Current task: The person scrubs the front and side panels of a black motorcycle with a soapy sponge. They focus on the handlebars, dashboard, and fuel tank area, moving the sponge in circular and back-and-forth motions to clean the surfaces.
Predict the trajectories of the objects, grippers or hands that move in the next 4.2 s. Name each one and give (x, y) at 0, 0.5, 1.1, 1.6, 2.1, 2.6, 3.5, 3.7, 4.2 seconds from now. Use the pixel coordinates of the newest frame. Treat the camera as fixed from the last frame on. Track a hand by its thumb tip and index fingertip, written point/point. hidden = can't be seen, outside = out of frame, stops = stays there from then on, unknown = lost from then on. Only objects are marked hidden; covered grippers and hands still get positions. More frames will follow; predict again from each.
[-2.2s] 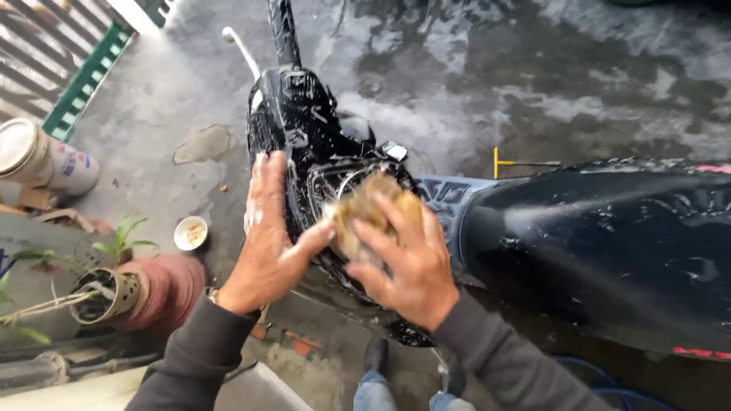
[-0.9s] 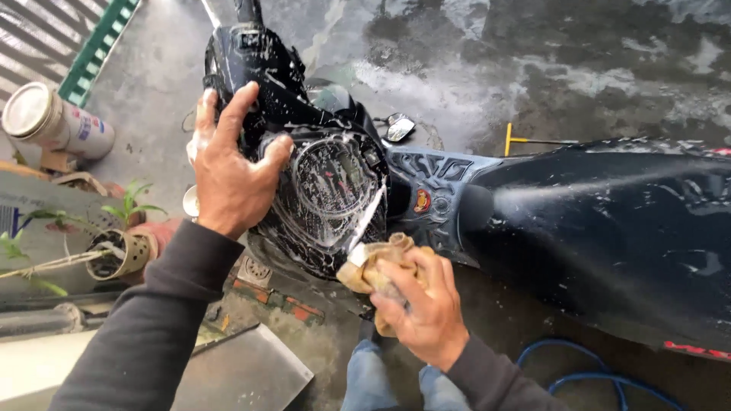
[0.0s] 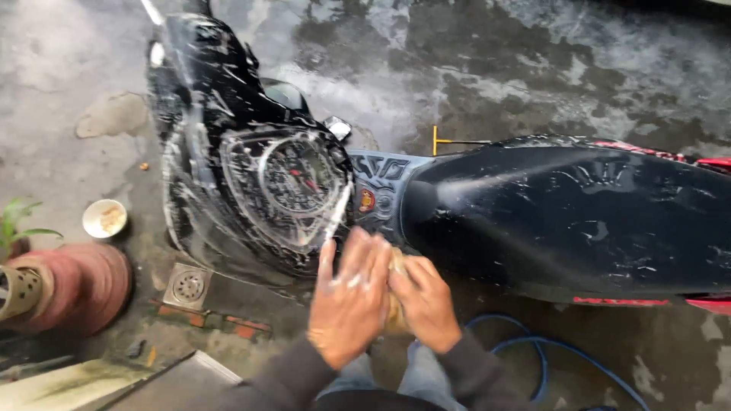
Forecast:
yellow soapy sponge cloth: (394, 291) (457, 202) (473, 196) (464, 181) (489, 172) (521, 162) (453, 169) (456, 178) (431, 178)
left hand: (386, 271)/(384, 251) (439, 288)/(434, 252) (508, 192)/(470, 169) (495, 165)/(459, 166) (525, 162)/(482, 150) (563, 155)/(529, 146) (470, 156)/(448, 166) (476, 160)/(453, 165) (441, 165)/(420, 174)
right hand: (395, 279)/(391, 275) (455, 211)/(460, 200) (532, 196)/(535, 181) (570, 188)/(590, 167) (563, 185)/(575, 159) (559, 183)/(569, 156) stops

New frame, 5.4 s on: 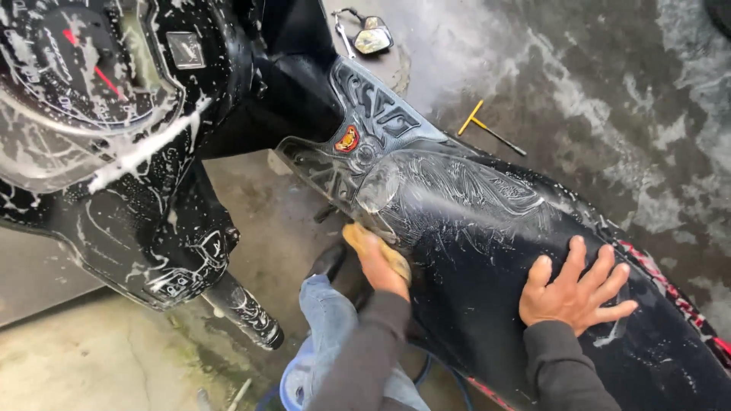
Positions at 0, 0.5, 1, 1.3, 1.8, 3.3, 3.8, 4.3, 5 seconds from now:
yellow soapy sponge cloth: (377, 251) (414, 231) (485, 227) (513, 244) (543, 255) (592, 271) (598, 253) (580, 224) (595, 276)
left hand: (369, 238)/(363, 231) (408, 234)/(399, 215) (521, 250)/(525, 208) (533, 284)/(546, 240) (550, 300)/(589, 254) (589, 312)/(629, 263) (595, 282)/(620, 219) (601, 256)/(591, 204) (580, 312)/(626, 246)
right hand: (548, 257)/(579, 240) (547, 250)/(576, 235) (551, 252)/(582, 237) (550, 283)/(592, 259) (549, 344)/(641, 302) (535, 344)/(634, 297) (537, 341)/(639, 296) (542, 342)/(646, 300) (544, 342)/(646, 301)

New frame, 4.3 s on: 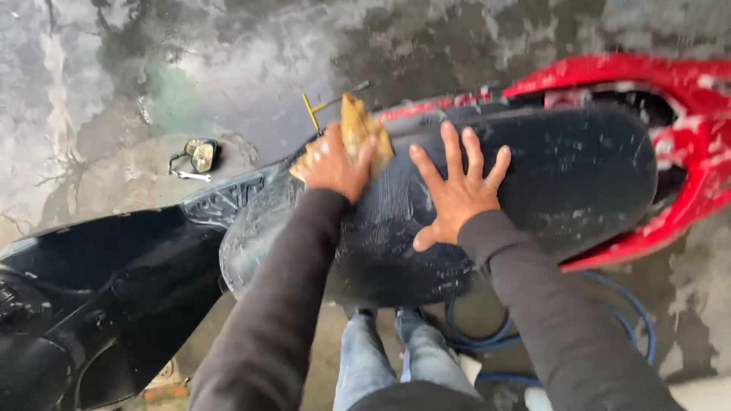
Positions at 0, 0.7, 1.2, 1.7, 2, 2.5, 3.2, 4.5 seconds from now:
yellow soapy sponge cloth: (348, 143) (382, 167) (377, 152) (393, 174) (393, 182) (373, 174) (377, 168) (539, 160)
left hand: (381, 144)/(341, 121) (407, 195)/(369, 128) (408, 179)/(363, 123) (413, 210)/(389, 138) (405, 223)/(360, 140) (328, 205)/(301, 184) (323, 212)/(295, 183) (313, 211)/(297, 187)
right hand: (419, 239)/(417, 143) (418, 238)/(421, 142) (414, 234)/(423, 140) (419, 240)/(430, 132) (409, 247)/(402, 155) (350, 202)/(355, 160) (355, 185)/(368, 151) (518, 165)/(559, 128)

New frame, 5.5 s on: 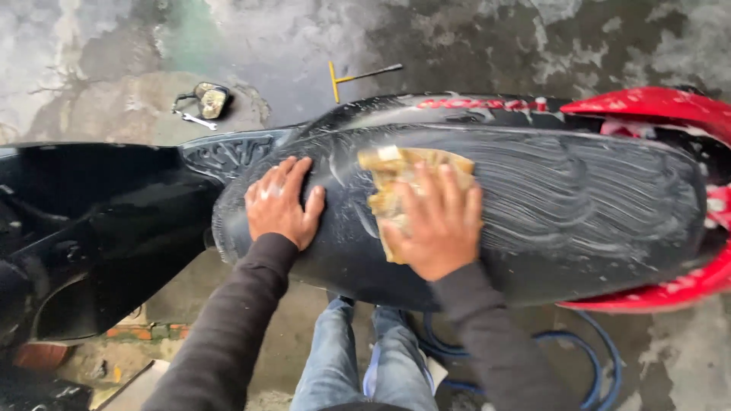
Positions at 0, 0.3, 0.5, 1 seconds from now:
yellow soapy sponge cloth: (413, 196) (363, 191) (376, 212) (354, 196)
right hand: (389, 208)/(411, 179) (335, 211)/(347, 178) (341, 228)/(355, 196) (332, 220)/(340, 179)

